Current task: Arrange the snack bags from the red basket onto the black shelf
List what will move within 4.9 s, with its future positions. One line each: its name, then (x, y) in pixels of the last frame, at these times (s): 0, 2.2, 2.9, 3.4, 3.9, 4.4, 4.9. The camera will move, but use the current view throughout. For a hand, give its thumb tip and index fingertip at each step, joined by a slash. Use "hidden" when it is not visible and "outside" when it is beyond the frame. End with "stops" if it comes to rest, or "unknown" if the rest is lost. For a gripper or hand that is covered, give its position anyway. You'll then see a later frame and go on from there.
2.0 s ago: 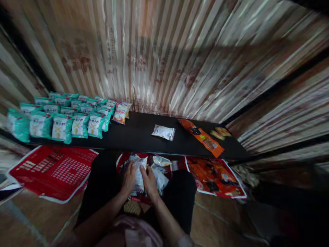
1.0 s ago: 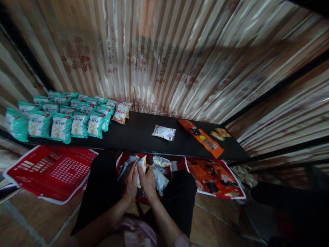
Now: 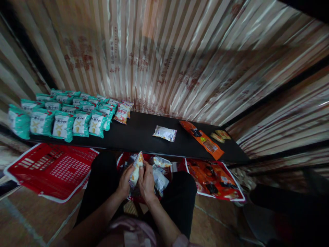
white and orange snack bag with striped ends: (136, 170) (133, 167) (133, 166) (133, 167) (137, 159) (133, 151) (130, 143)
left hand: (134, 167)/(135, 163) (133, 154)/(138, 160) (130, 157)/(134, 160) (131, 152)/(135, 157) (135, 159)/(138, 157) (131, 153)/(130, 150) (127, 146)/(125, 142)
right hand: (143, 168)/(143, 161) (141, 164)/(141, 162) (141, 161)/(141, 163) (138, 161)/(136, 165) (143, 155)/(140, 159) (140, 150)/(137, 151) (131, 149)/(131, 147)

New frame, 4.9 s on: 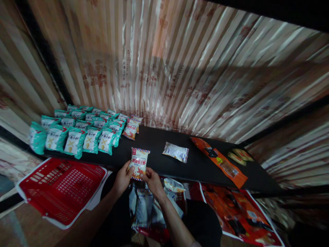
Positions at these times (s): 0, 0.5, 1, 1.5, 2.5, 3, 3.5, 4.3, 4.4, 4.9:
white and orange snack bag with striped ends: (138, 164) (134, 155) (135, 148) (134, 140) (130, 135) stops
left hand: (135, 167)/(133, 161) (127, 159)/(128, 154) (128, 152)/(128, 146) (129, 151)/(127, 142) (128, 147)/(127, 138) (127, 147)/(129, 136) (128, 147)/(129, 136) unknown
right hand: (140, 173)/(140, 170) (134, 163)/(135, 161) (135, 153)/(135, 154) (134, 145)/(134, 146) (130, 140)/(130, 140) (139, 132)/(138, 131) (139, 126)/(136, 125) (143, 124)/(137, 124) (145, 126)/(139, 126) (139, 137)/(138, 137)

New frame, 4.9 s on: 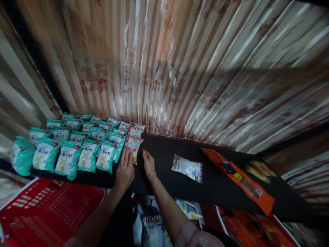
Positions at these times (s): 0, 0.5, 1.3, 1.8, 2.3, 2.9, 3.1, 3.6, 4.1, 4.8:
white and orange snack bag with striped ends: (189, 209) (189, 209) (189, 209) (186, 213) (185, 216) (182, 221) (184, 229) (180, 231) (175, 232) (165, 228)
left hand: (131, 165)/(134, 153) (136, 176)/(139, 166) (154, 223)/(158, 210) (172, 226)/(172, 205) (170, 219)/(173, 207) (163, 219)/(165, 211) unknown
right hand: (144, 151)/(141, 149) (142, 170)/(138, 166) (165, 211)/(158, 204) (188, 221)/(187, 210) (190, 226)/(184, 219) (185, 244)/(181, 227) outside/(177, 238) outside outside outside/(182, 241)

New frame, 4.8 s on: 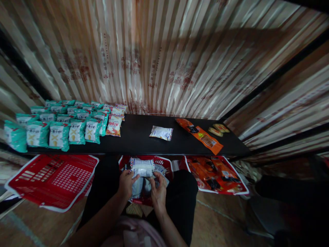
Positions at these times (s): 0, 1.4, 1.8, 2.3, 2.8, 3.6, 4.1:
white and orange snack bag with striped ends: (142, 167) (138, 169) (137, 172) (138, 176) (137, 177) (135, 176) (135, 174)
left hand: (135, 171)/(131, 171) (133, 181)/(139, 172) (137, 187)/(141, 176) (137, 193)/(140, 178) (132, 189)/(139, 178) (136, 179)/(140, 170) (137, 173)/(139, 166)
right hand: (153, 177)/(154, 173) (145, 165)/(143, 166) (143, 164)/(142, 166) (141, 166)/(142, 166) unknown

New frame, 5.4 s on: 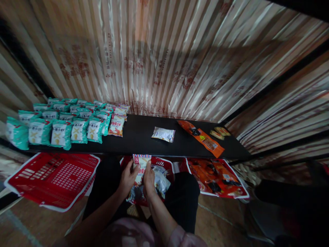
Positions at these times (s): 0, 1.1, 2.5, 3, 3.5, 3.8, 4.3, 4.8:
white and orange snack bag with striped ends: (140, 168) (134, 165) (125, 151) (123, 144) (120, 138) (120, 135) (117, 130) (114, 128)
left hand: (139, 165)/(137, 161) (131, 155)/(133, 160) (118, 155)/(120, 151) (114, 151)/(115, 146) (112, 149)/(111, 141) (115, 152)/(113, 141) (115, 150)/(113, 138) (113, 147)/(111, 136)
right hand: (149, 162)/(139, 163) (137, 163)/(134, 163) (123, 156)/(125, 152) (121, 150)/(122, 147) (119, 145)/(121, 142) (119, 141)/(120, 139) (117, 136)/(119, 134) (114, 135)/(120, 126)

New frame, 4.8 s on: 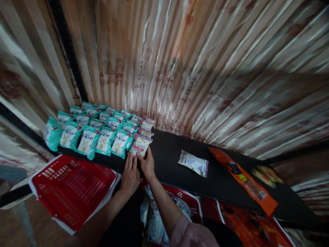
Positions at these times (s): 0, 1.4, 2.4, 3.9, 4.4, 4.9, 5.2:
left hand: (136, 169)/(137, 156) (137, 160)/(135, 149) (138, 160)/(140, 149) stops
right hand: (139, 154)/(146, 144) (143, 148)/(147, 142) (146, 143)/(148, 138) unknown

